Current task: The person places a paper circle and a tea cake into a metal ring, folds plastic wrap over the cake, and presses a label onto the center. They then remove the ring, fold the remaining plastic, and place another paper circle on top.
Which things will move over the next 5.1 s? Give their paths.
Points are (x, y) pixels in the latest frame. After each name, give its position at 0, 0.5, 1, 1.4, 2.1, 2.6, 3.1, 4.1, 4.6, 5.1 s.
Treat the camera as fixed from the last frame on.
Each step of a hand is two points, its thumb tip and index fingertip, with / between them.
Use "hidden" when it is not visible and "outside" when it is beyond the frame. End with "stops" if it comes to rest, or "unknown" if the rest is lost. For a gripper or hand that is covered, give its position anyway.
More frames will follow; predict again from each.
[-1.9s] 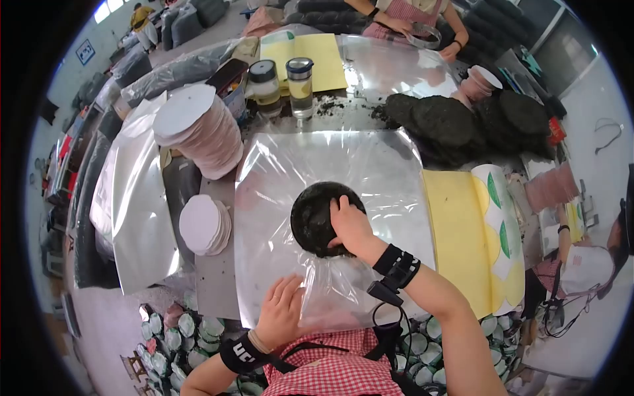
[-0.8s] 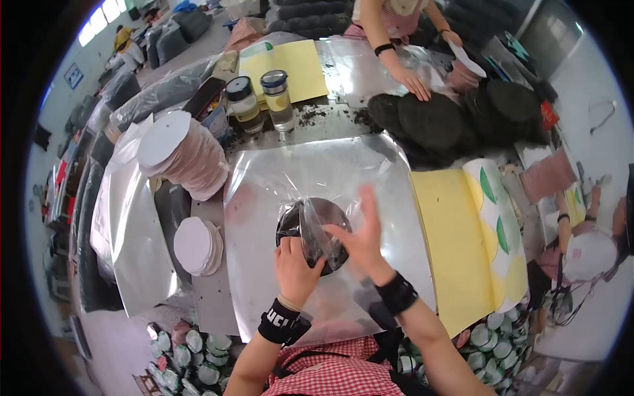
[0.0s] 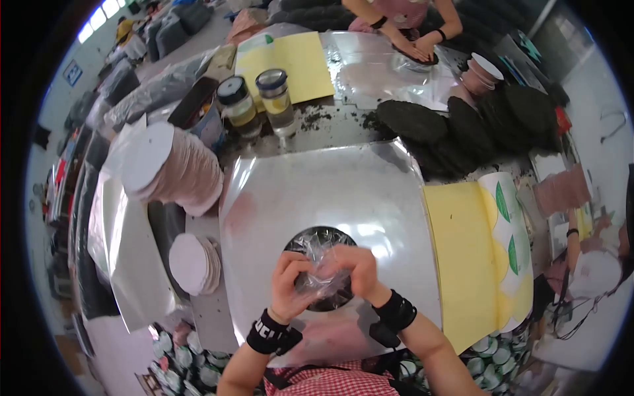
metal ring: (321, 268) (321, 268) (321, 268) (321, 268) (321, 268) (321, 268) (321, 268) (306, 330) (282, 366) (322, 270)
round green and white label: hidden hidden (524, 256) (523, 255) (524, 250) (325, 280) (316, 280) hidden hidden hidden
white paper circle: hidden hidden hidden hidden hidden hidden hidden hidden (186, 282) (190, 264)
left hand: (318, 286)/(305, 265) (328, 284)/(321, 248) (337, 285)/(324, 248) (336, 286)/(325, 248) (335, 285)/(323, 247) (340, 293)/(335, 260) (284, 281)/(277, 254) (267, 351)/(264, 346) (247, 346)/(246, 344) (206, 285)/(194, 273)
right hand: (335, 275)/(318, 255) (328, 278)/(322, 268) (489, 262)/(498, 258) (511, 262)/(513, 260) (537, 265)/(537, 267) (337, 313)/(346, 264) (299, 293)/(297, 250) (327, 341)/(320, 319) (323, 372)/(316, 355) (380, 374)/(371, 368)

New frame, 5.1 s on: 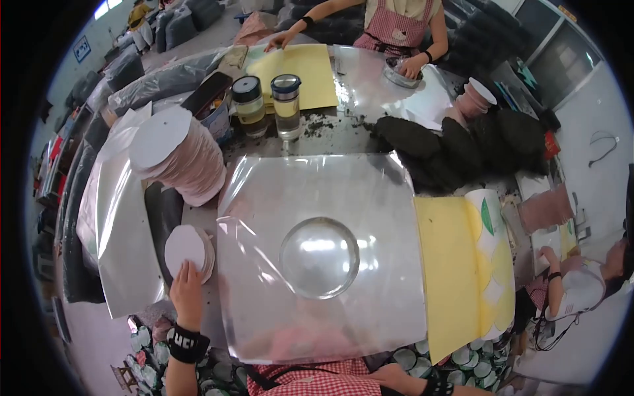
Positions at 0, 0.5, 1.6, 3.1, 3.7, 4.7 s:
dark round tea cake: (406, 137) (412, 130) (319, 253) (318, 265) (316, 272) (316, 272)
clear plastic sheet: (320, 257) (320, 257) (320, 257) (318, 255) (316, 265) (326, 270)
left hand: (199, 275)/(187, 262) (202, 283)/(198, 274) (306, 281)/(305, 234) (301, 288)/(289, 264) (312, 278)/(293, 248) (330, 291)/(322, 257)
right hand: (367, 374)/(359, 367) (427, 154)/(427, 140) (328, 255)/(325, 228) (316, 272)/(328, 239) (333, 267)/(310, 259) (484, 219)/(488, 217)

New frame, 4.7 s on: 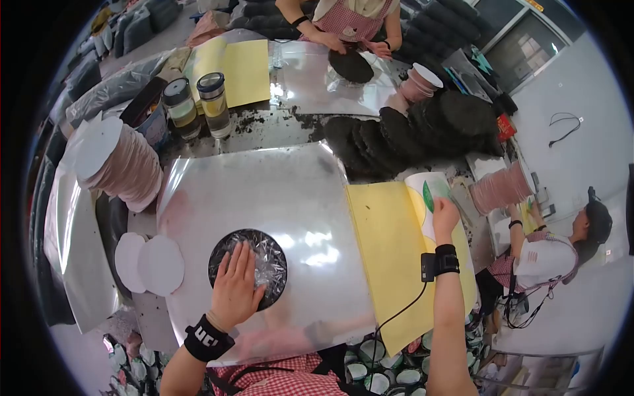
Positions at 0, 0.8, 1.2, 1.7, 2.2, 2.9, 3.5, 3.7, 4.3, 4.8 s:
metal ring: (248, 269) (248, 269) (248, 269) (284, 307) (243, 303) (241, 248) stops
dark round tea cake: hidden hidden hidden hidden hidden (393, 137) (396, 128) (354, 123) (239, 250) (246, 243)
round green and white label: (436, 195) (244, 273) (242, 276) (235, 279) hidden hidden hidden hidden hidden hidden
white paper circle: (161, 265) (161, 265) (161, 265) (161, 265) (161, 265) (161, 265) (160, 241) (242, 246) hidden hidden
left hand: (262, 287)/(250, 253) (269, 296)/(266, 266) (237, 292)/(234, 267) (251, 318)/(248, 292) (199, 353)/(195, 347) (198, 346)/(191, 336) (173, 277)/(170, 255) (243, 291)/(237, 258) (237, 268)/(226, 220) (240, 296)/(231, 258)
right hand: (430, 202)/(434, 199) (257, 315)/(258, 267) (231, 292)/(228, 246) (235, 292)/(223, 262) (273, 335)/(270, 307) (267, 306)/(268, 285) (396, 141)/(400, 126) (371, 162)/(373, 141) (248, 261)/(249, 223) (259, 260)/(259, 236)

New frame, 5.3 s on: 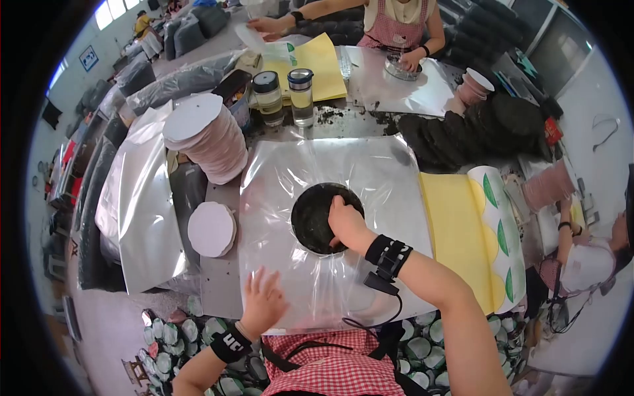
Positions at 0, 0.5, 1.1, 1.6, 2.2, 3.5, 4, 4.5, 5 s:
metal ring: (328, 219) (328, 219) (328, 219) (328, 219) (328, 219) (328, 219) (328, 219) (360, 245) (311, 291)
dark round tea cake: (326, 218) (327, 218) (330, 218) (343, 232) (343, 232) (343, 232) (343, 232) (343, 236) (216, 377)
clear plastic sheet: (333, 233) (331, 227) (333, 220) (336, 219) (336, 235) (345, 235) hidden hidden hidden
round green and white label: hidden hidden hidden (517, 270) (517, 270) (507, 276) (346, 226) (345, 229) (211, 376)
left hand: (298, 319)/(292, 310) (331, 269)/(318, 219) (327, 237)/(321, 226) (343, 225)/(337, 202) (340, 239)/(345, 210) (354, 253)/(357, 226) (357, 264)/(366, 242) (327, 247)/(331, 224) (280, 299)/(274, 277)
right hand: (338, 244)/(341, 212) (337, 233)/(341, 211) (357, 251)/(383, 216) (351, 201)/(354, 193) (356, 240)/(351, 223) (488, 274)/(505, 267) (347, 239)/(353, 206) (326, 258)/(319, 228) (273, 314)/(266, 301)

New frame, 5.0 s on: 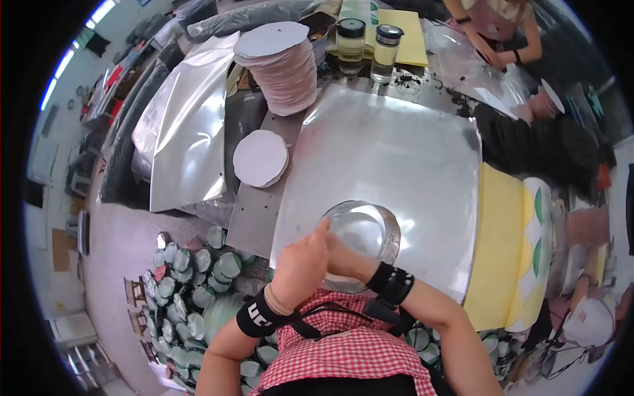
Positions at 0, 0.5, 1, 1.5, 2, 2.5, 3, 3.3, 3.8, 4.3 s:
metal ring: (359, 246) (357, 249) (393, 178) stops
dark round tea cake: hidden hidden hidden (511, 138) (513, 138) (457, 134) (392, 179) stops
white paper circle: hidden (261, 157) (261, 157) (263, 152) (257, 144) (398, 181) hidden hidden hidden hidden
left hand: (323, 246)/(324, 220) (295, 267)/(293, 260) (297, 249)/(297, 242) (270, 183)/(265, 166) (253, 165)/(257, 158) (374, 216)/(382, 207) (378, 209)/(387, 148) (373, 203)/(389, 155) (323, 261)/(323, 236) (359, 222)/(364, 176)
right hand: (306, 261)/(301, 246) (374, 289)/(384, 276) (388, 240)/(412, 211) (515, 159)/(524, 146) (521, 163)/(522, 150) (468, 195)/(466, 174) (394, 204)/(409, 152) (393, 195)/(403, 160) (387, 211)/(393, 175) (386, 212)/(390, 179)

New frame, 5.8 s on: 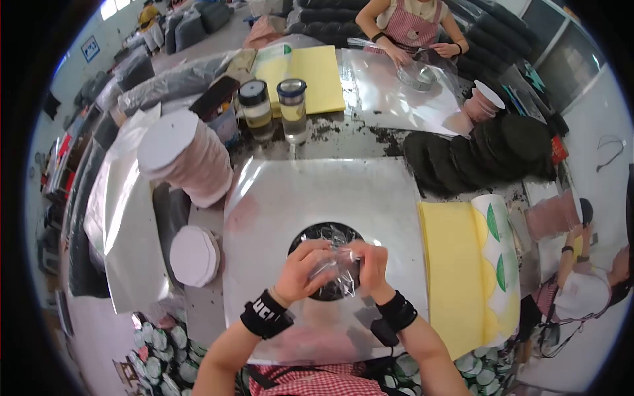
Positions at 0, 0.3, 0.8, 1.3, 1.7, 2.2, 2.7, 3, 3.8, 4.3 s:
metal ring: (327, 261) (327, 261) (327, 261) (327, 261) (327, 261) (315, 261) (334, 313) (291, 311) (322, 256) (318, 256)
dark round tea cake: (327, 260) (327, 260) (327, 260) (327, 260) (327, 260) (327, 260) (300, 268) hidden hidden hidden
clear plastic sheet: (334, 262) (324, 248) (319, 251) (325, 251) hidden hidden hidden hidden hidden hidden
clear plastic sheet: hidden hidden hidden hidden hidden hidden hidden (313, 277) (318, 269) (324, 260)
round green and white label: (505, 271) (505, 271) (509, 269) (504, 279) (318, 268) (308, 261) (285, 286) hidden hidden hidden
left hand: (333, 277)/(331, 254) (335, 280)/(335, 237) (339, 277)/(336, 241) (335, 271)/(338, 245) (333, 275)/(337, 253) (283, 270)/(277, 248) (311, 329)/(306, 299) (259, 333)/(254, 320) (256, 356)/(254, 349) (204, 277)/(197, 265)
right hand: (366, 243)/(347, 260) (337, 260)/(337, 256) (499, 280)/(506, 276) (481, 290)/(499, 283) (323, 294)/(338, 256) (294, 285)/(284, 248) (303, 275)/(316, 237) (286, 324)/(279, 309) (330, 321)/(335, 290) (434, 244)/(441, 222)

